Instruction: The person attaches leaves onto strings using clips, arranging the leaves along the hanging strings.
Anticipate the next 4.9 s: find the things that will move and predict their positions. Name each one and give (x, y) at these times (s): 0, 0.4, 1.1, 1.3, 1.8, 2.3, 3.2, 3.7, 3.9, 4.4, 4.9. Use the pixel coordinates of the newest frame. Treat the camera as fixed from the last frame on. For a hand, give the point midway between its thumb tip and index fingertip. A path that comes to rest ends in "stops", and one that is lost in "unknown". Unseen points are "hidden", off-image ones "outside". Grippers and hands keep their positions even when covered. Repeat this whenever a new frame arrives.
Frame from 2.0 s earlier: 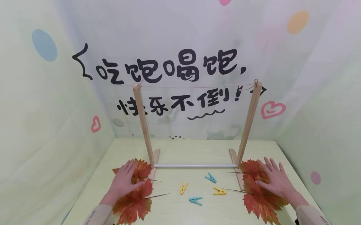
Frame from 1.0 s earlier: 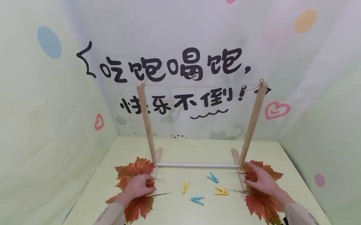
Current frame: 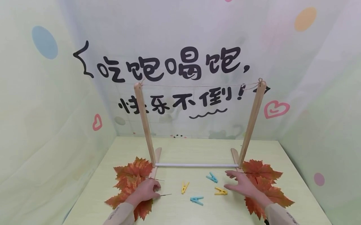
orange-red maple leaf: (136, 207) (136, 206) (136, 206) (135, 205) (135, 203) (135, 193) (148, 175) (156, 161) (160, 152) (163, 131) (164, 124)
yellow clothespin: (221, 191) (221, 191) (219, 191) (218, 190) (218, 187) (219, 183) (220, 175) (219, 173) (220, 173) (220, 173) (217, 170)
left hand: (155, 192) (155, 194) (154, 196) (154, 195) (153, 188) (151, 177) (156, 153) (159, 137) (160, 128) (157, 105) (155, 96)
right hand: (218, 178) (212, 186) (209, 191) (208, 191) (207, 188) (208, 182) (208, 176) (208, 173) (209, 174) (210, 174) (207, 171)

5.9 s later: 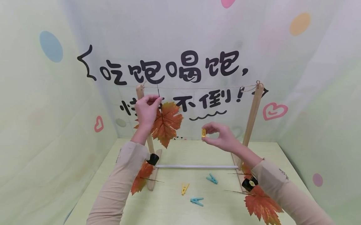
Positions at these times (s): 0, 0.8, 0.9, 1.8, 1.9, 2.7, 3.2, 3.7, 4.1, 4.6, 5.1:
yellow clothespin: (204, 133) (188, 112) (185, 108) (170, 85) (170, 85) (166, 82) (163, 84) stops
right hand: (197, 134) (182, 111) (179, 107) (168, 84) (167, 83) (164, 79) (161, 80) (160, 80) (162, 81) (173, 90) (192, 110)

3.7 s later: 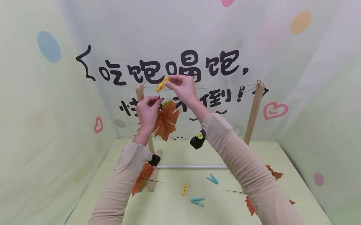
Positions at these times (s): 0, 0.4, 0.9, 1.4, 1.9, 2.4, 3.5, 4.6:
left hand: (156, 98) (156, 98) (154, 100) (152, 102) (157, 113) (162, 132) (154, 162) (155, 178)
right hand: (160, 81) (161, 81) (173, 91) (193, 111) (207, 126) (212, 140) (214, 156) (211, 165)

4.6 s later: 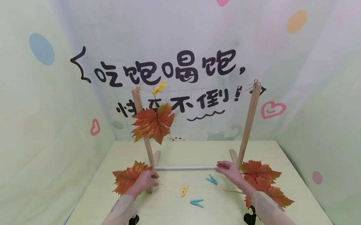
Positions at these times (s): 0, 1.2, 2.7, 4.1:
orange-red maple leaf: (131, 177) (130, 176) (133, 179) (158, 185)
left hand: (153, 180) (152, 183) (157, 171) (170, 153)
right hand: (210, 165) (205, 171) (201, 177) (202, 175)

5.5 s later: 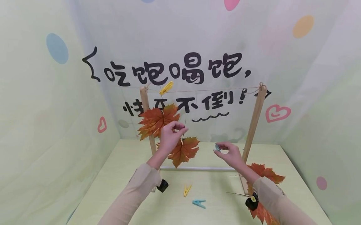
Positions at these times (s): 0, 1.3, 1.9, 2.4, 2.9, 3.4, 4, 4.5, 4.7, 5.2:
orange-red maple leaf: (182, 150) (186, 126) (186, 126) (186, 124) (186, 124) (186, 122) (186, 122) (183, 123) (182, 124) (183, 127)
blue clothespin: (217, 148) (212, 134) (200, 108) (194, 90) (189, 88) (187, 87) stops
left hand: (181, 127) (178, 98) (178, 95) (178, 95) (178, 95) (178, 95) (178, 96) (178, 96) (177, 97) (177, 100)
right hand: (209, 148) (208, 132) (198, 106) (193, 88) (188, 85) (184, 84) (185, 84) (188, 86) (192, 88) (204, 101)

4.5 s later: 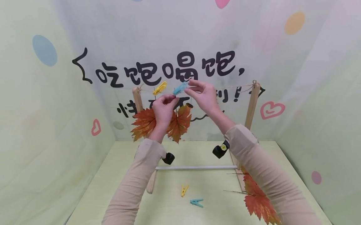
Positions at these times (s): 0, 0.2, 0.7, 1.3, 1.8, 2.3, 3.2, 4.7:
orange-red maple leaf: (260, 202) (260, 202) (260, 202) (260, 202) (260, 202) (260, 202) (260, 202) (250, 189)
left hand: (171, 96) (170, 97) (171, 101) (185, 118) (202, 143) (216, 162) (220, 188) (220, 176)
right hand: (181, 86) (185, 88) (198, 101) (218, 124) (232, 141) (236, 150) (240, 161) (238, 162)

